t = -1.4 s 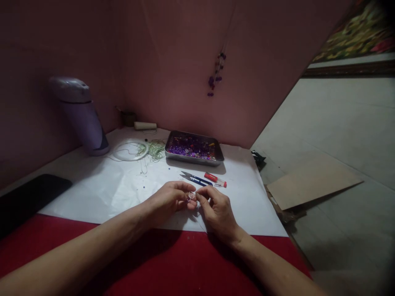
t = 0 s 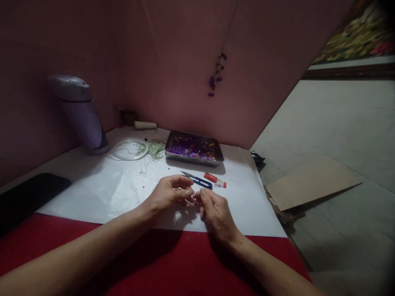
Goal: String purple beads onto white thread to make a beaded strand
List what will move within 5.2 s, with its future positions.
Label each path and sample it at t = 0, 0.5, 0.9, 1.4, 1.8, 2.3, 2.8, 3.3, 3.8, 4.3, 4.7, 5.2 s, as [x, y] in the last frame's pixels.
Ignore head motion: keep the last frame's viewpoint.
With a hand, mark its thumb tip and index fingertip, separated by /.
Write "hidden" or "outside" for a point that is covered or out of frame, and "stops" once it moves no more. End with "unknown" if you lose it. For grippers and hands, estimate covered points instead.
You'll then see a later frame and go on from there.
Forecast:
white thread with purple beads: [193, 197] [195, 198] [194, 198] [194, 200] [196, 199] [195, 201] [194, 200] [194, 200] [186, 193] [184, 192] stops
left hand: [197, 192]/[193, 185] [200, 199]/[199, 190] [198, 194]/[194, 189] [197, 196]/[194, 190] [199, 197]/[196, 198] [200, 199]/[195, 204] [199, 192]/[192, 197] [198, 195]/[194, 198] [191, 184]/[187, 187] [190, 182]/[185, 184] [187, 179]/[182, 181] [185, 178]/[180, 179]
right hand: [203, 190]/[196, 202] [199, 192]/[194, 199] [199, 192]/[194, 198] [197, 194]/[193, 196] [200, 191]/[194, 190] [198, 192]/[194, 197] [199, 194]/[196, 196] [199, 191]/[199, 198] [198, 194]/[198, 200] [197, 198]/[198, 205] [196, 200]/[198, 206] [196, 201]/[197, 209]

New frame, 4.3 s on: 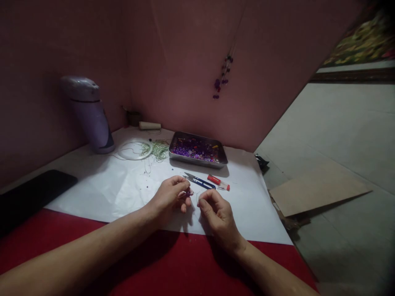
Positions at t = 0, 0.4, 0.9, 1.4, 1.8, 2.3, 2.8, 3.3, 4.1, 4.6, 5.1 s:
white thread with purple beads: [188, 193] [186, 192] [186, 192] [190, 195] [195, 201] [201, 201] [202, 203] [197, 203] [197, 200] [202, 204] [203, 204]
left hand: [194, 183]/[189, 185] [192, 180]/[187, 182] [189, 180]/[184, 180] [198, 184]/[194, 187] [203, 189]/[201, 192] [204, 196]/[204, 190] [204, 200]/[204, 199] [203, 197]/[200, 198] [200, 193]/[197, 197] [207, 198]/[204, 203] [206, 199]/[203, 207]
right hand: [201, 200]/[202, 207] [200, 202]/[201, 208] [200, 203]/[200, 211] [202, 199]/[200, 187] [199, 197]/[198, 199] [206, 192]/[206, 195] [206, 193]/[205, 196] [206, 193]/[205, 194] [201, 198]/[204, 197] [207, 192]/[205, 194] [206, 191]/[204, 199]

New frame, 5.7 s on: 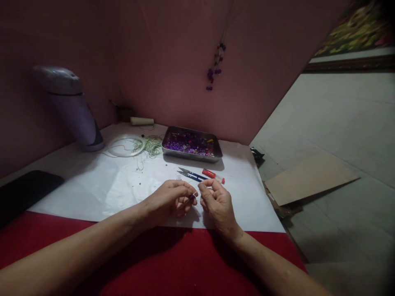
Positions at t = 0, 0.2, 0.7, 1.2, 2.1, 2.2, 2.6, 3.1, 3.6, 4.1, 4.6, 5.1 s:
white thread with purple beads: [195, 197] [194, 198] [194, 200] [196, 197] [186, 187] [184, 190] [191, 192] [193, 195] [191, 200] [189, 195] stops
left hand: [195, 193]/[197, 195] [195, 196]/[195, 198] [193, 197]/[193, 198] [196, 196]/[199, 195] [190, 184]/[190, 184] [190, 184]/[191, 182] [198, 193]/[195, 183] [197, 194]/[196, 192] [194, 198]/[193, 200] [192, 191]/[190, 192] [191, 191]/[190, 192] [195, 189]/[190, 191]
right hand: [200, 184]/[201, 190] [199, 186]/[200, 191] [198, 187]/[199, 194] [204, 182]/[204, 186] [199, 183]/[196, 193] [192, 187]/[192, 199] [196, 186]/[195, 191] [199, 185]/[200, 192] [194, 189]/[196, 195] [194, 189]/[196, 196] [193, 189]/[196, 197] [196, 186]/[197, 193]

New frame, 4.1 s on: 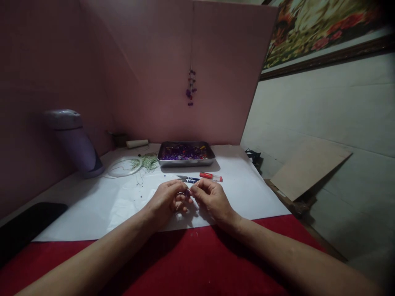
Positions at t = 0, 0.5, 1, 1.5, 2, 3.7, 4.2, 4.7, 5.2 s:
white thread with purple beads: [188, 193] [187, 191] [189, 194] [192, 195] [202, 208] [196, 209] stops
left hand: [190, 188]/[189, 190] [189, 190]/[188, 190] [192, 186]/[188, 189] [196, 191]/[192, 198] [199, 206]/[200, 209] unknown
right hand: [191, 185]/[195, 193] [190, 185]/[195, 194] [192, 183]/[195, 190] [194, 181]/[198, 187] [205, 169]/[206, 175] [197, 177]/[200, 182] [195, 181]/[199, 186] [195, 182]/[197, 187] [194, 185]/[197, 190]

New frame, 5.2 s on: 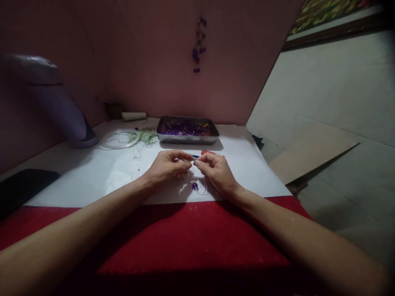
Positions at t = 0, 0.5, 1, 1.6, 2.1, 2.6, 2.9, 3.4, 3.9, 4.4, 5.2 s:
left hand: [193, 163]/[193, 160] [195, 159]/[192, 161] [191, 156]/[191, 157] [189, 161]/[189, 154] [188, 162]/[190, 154] [188, 162]/[190, 156] [189, 161]/[191, 154] [189, 162]/[190, 155] [189, 167]/[191, 154] [190, 164]/[190, 152] [190, 162]/[189, 151]

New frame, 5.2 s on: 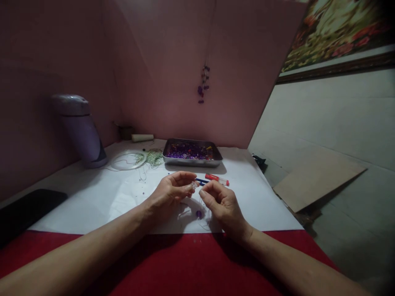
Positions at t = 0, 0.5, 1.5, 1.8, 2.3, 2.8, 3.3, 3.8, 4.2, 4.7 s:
white thread with purple beads: [199, 213] [199, 213] [198, 213] [198, 213] [198, 213] [198, 213] [198, 213] [198, 212] [201, 205] [193, 204]
clear bead: [194, 185] [194, 185] [195, 187] [195, 186] [197, 188] [196, 189] [195, 190] [194, 206] [195, 204] [197, 202]
left hand: [197, 188]/[195, 177] [197, 188]/[196, 177] [199, 189]/[195, 177] [199, 187]/[195, 176] [200, 190]/[195, 181] [200, 189]/[199, 189] [193, 181]/[192, 185] [195, 175]/[195, 181] [202, 187]/[211, 196] [199, 200]/[207, 190]
right hand: [200, 192]/[203, 198] [201, 191]/[203, 198] [200, 190]/[201, 195] [201, 189]/[202, 195] [201, 187]/[199, 193] [200, 186]/[202, 197] [198, 188]/[198, 195] [195, 184]/[196, 192] [215, 165]/[212, 169] [225, 163]/[224, 167]

